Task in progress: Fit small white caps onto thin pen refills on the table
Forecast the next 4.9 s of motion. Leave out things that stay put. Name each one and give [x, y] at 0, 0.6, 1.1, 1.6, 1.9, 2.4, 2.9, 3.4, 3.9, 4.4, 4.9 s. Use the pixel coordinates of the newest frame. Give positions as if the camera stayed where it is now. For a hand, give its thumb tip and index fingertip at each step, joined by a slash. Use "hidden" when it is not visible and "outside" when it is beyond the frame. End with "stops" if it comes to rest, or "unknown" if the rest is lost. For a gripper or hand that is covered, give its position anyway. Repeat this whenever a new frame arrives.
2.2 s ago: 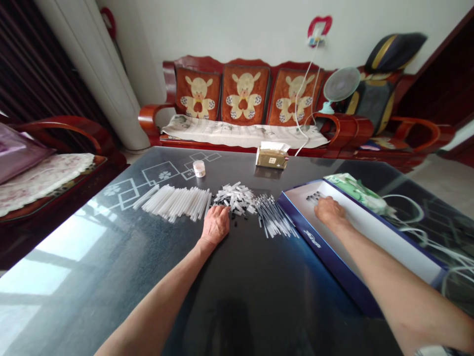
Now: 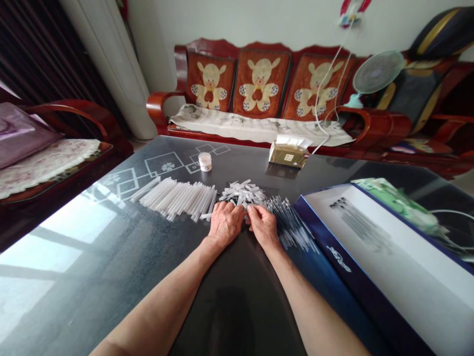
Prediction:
translucent white pen: [222, 213] [221, 213] [222, 213] [221, 212] [221, 213] [220, 213] [214, 213] [217, 212] [256, 208] [258, 209] [245, 208]
left hand: [245, 211]/[242, 211] [245, 212]/[241, 212] [245, 211]/[243, 209] [244, 211]/[242, 210] [244, 211]/[242, 211] [243, 211]/[243, 209] [244, 209]/[242, 209] [244, 209]/[245, 202] [253, 224]/[262, 229] [250, 218]/[258, 211] [248, 211]/[246, 205]
right hand: [249, 205]/[247, 208] [249, 207]/[248, 208] [249, 207]/[247, 206] [249, 209]/[248, 204] [249, 208]/[247, 206] [247, 208]/[246, 208] [276, 202]/[277, 195] [257, 209]/[250, 206] [272, 201]/[269, 194] [275, 194]/[278, 195] [255, 205]/[257, 201]

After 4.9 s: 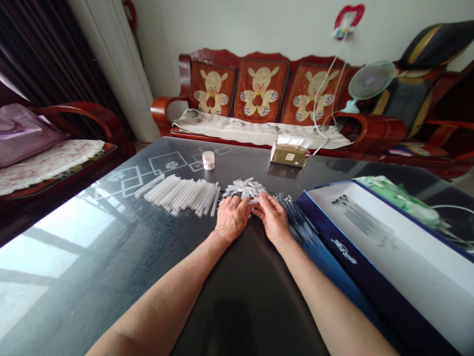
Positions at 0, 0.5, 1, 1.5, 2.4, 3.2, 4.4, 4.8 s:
translucent white pen: [249, 202] [250, 202] [250, 201] [250, 201] [252, 202] [252, 204] [236, 199] [213, 182]
left hand: [252, 205]/[249, 200] [251, 204]/[248, 210] [250, 204]/[249, 204] [252, 204]/[250, 210] [254, 206]/[253, 207] [258, 205]/[255, 210] [245, 197]/[246, 196] [212, 184]/[214, 182]
right hand: [260, 198]/[260, 195] [260, 197]/[260, 196] [264, 195]/[261, 192] [261, 196]/[259, 196] [260, 196]/[259, 196] [259, 195]/[261, 195] [252, 207]/[249, 205] [252, 207]/[249, 207]

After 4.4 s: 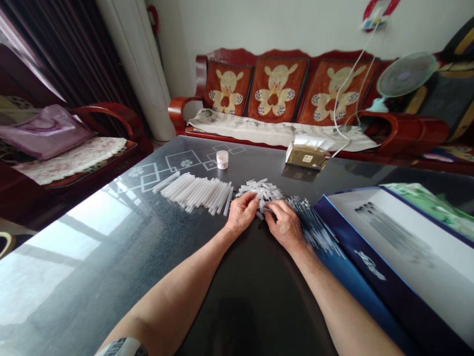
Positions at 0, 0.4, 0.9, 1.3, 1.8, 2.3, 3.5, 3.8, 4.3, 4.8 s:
translucent white pen: [250, 200] [228, 182] [172, 182] hidden hidden hidden hidden hidden hidden hidden
translucent white pen: hidden hidden hidden hidden hidden hidden [282, 213] [265, 203] [244, 211] [240, 207]
left hand: [260, 199]/[261, 198] [226, 183]/[228, 181] [190, 176]/[191, 179] [253, 200]/[254, 201] [254, 202]/[255, 200] [254, 202]/[255, 201] [252, 198]/[254, 193] [267, 206]/[263, 201] [268, 207]/[263, 204] [265, 204]/[259, 206]
right hand: [267, 210]/[264, 207] [267, 210]/[263, 209] [267, 210]/[263, 209] [268, 210]/[263, 208] [267, 209]/[262, 212] [363, 205]/[355, 205] [292, 184]/[291, 177] [272, 198]/[271, 195] [271, 197]/[270, 203] [271, 201]/[267, 198]

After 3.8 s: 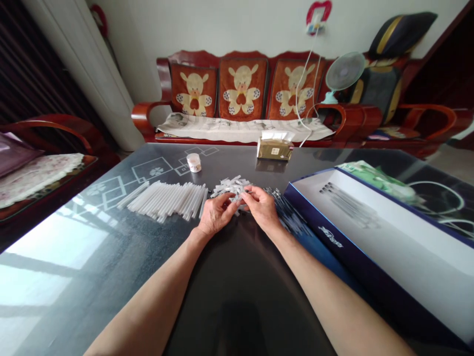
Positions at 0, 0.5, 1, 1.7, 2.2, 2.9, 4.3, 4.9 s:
translucent white pen: [236, 199] [217, 210] [213, 207] [213, 207] [213, 207] [213, 207] [206, 208] [208, 197]
thin pen refill: hidden hidden hidden hidden hidden [244, 191] [235, 197] [270, 200]
right hand: [241, 193]/[242, 190] [241, 192]/[241, 198] [240, 196]/[238, 193] [240, 198]/[238, 195] [239, 196]/[238, 197] [251, 190]/[250, 189] [241, 201]/[234, 201] [273, 196]/[272, 200]

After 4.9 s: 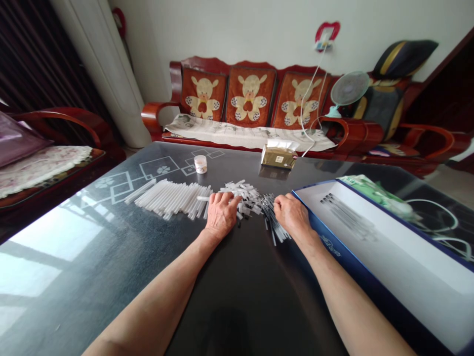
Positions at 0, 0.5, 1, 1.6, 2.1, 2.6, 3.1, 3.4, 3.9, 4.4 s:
translucent white pen: [215, 199] [257, 208] [254, 202] [249, 203] [244, 217] [250, 206] [247, 205] [238, 206] [231, 203] [217, 189]
left hand: [236, 204]/[242, 198] [252, 216]/[260, 219] [246, 209]/[251, 202] [250, 209]/[245, 215] [256, 203]/[254, 216] [252, 211]/[249, 211] [250, 209]/[246, 215] [242, 202]/[243, 211] [236, 199]/[237, 201] [216, 191]/[217, 184]
right hand: [277, 203]/[275, 206] [266, 197]/[263, 194] [271, 192]/[272, 195] [255, 200]/[257, 198] [259, 198]/[258, 198] [257, 198]/[255, 201] [256, 199]/[256, 198] [274, 191]/[272, 189] [248, 210]/[248, 203] [248, 213]/[246, 208]

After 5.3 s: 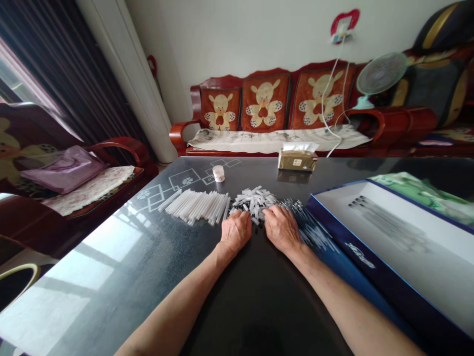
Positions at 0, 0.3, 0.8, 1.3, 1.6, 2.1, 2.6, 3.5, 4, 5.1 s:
translucent white pen: hidden hidden hidden [352, 183] [277, 213] [238, 215] [231, 215] stops
left hand: [249, 217]/[249, 220] [249, 216]/[249, 217] [249, 217]/[249, 218] [249, 217]/[251, 217] [252, 216]/[253, 208] [250, 215]/[253, 207] [254, 215]/[252, 215] stops
right hand: [267, 217]/[262, 215] [268, 212]/[263, 213] [362, 213]/[356, 214] [351, 183]/[352, 180] [277, 196]/[286, 179] [262, 207]/[260, 207] [256, 209]/[256, 214] [255, 212]/[255, 211] [255, 212]/[255, 212] [257, 210]/[256, 216]

